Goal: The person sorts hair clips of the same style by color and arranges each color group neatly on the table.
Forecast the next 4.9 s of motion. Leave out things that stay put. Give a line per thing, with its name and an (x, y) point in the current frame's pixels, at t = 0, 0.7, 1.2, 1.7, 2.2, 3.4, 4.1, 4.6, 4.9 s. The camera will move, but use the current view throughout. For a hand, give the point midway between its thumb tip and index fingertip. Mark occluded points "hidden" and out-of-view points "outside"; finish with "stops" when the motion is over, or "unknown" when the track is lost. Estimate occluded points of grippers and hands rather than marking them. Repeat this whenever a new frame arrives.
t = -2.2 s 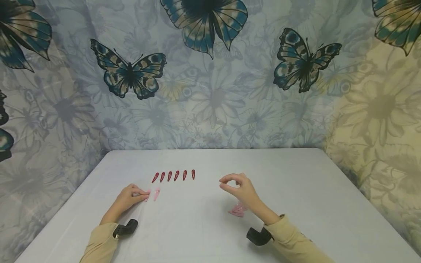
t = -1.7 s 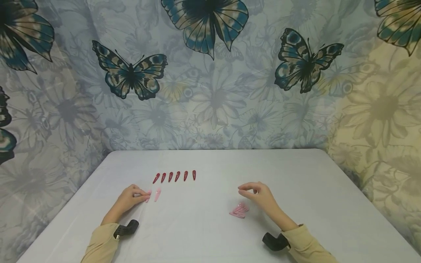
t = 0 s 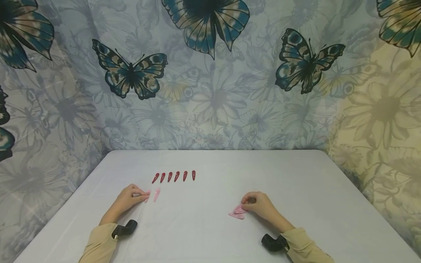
pink snap hair clip: (241, 207) (242, 207) (242, 204) (234, 198) (207, 192) (167, 192) stops
right hand: (248, 207) (248, 199) (246, 200) (238, 196) (211, 189) (173, 188) (170, 191) stops

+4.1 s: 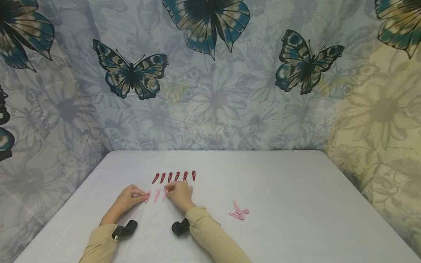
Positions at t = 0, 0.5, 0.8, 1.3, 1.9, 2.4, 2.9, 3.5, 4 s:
right hand: (171, 192) (171, 193) (170, 192) (170, 192) (171, 188) (186, 180) (204, 177) (237, 205) (240, 210)

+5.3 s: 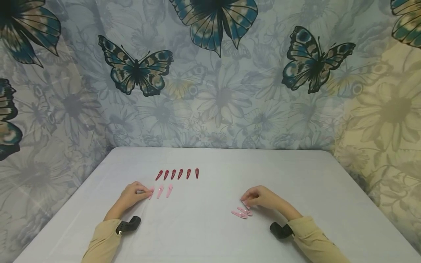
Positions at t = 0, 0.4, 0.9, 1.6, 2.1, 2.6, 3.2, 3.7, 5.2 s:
pink snap hair clip: (245, 205) (240, 200) (222, 191) (191, 190) (179, 189) stops
right hand: (249, 203) (244, 200) (227, 190) (195, 189) (182, 189) (181, 192) (182, 192) (183, 191) (251, 210)

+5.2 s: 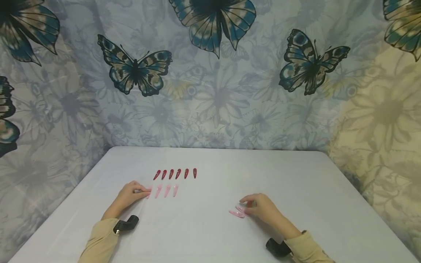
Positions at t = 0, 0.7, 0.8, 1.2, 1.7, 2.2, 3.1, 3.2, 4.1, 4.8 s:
pink snap hair clip: (242, 210) (241, 210) (241, 210) (240, 207) (234, 205) (218, 200) (187, 190) stops
right hand: (248, 209) (250, 214) (250, 213) (246, 205) (242, 199) (223, 195) (192, 187) (191, 187) (190, 183) (227, 189)

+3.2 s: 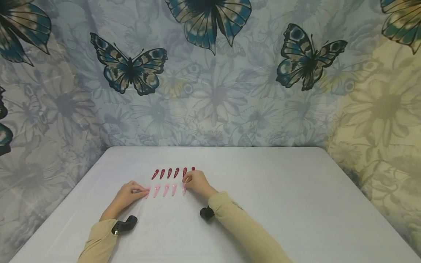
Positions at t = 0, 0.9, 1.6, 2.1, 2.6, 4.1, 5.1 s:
pink snap hair clip: (235, 213) (235, 213) (235, 213) (233, 210) (231, 209) (199, 191) (192, 188)
right hand: (190, 185) (189, 181) (226, 187) (239, 213) (237, 212) (204, 189) (197, 186)

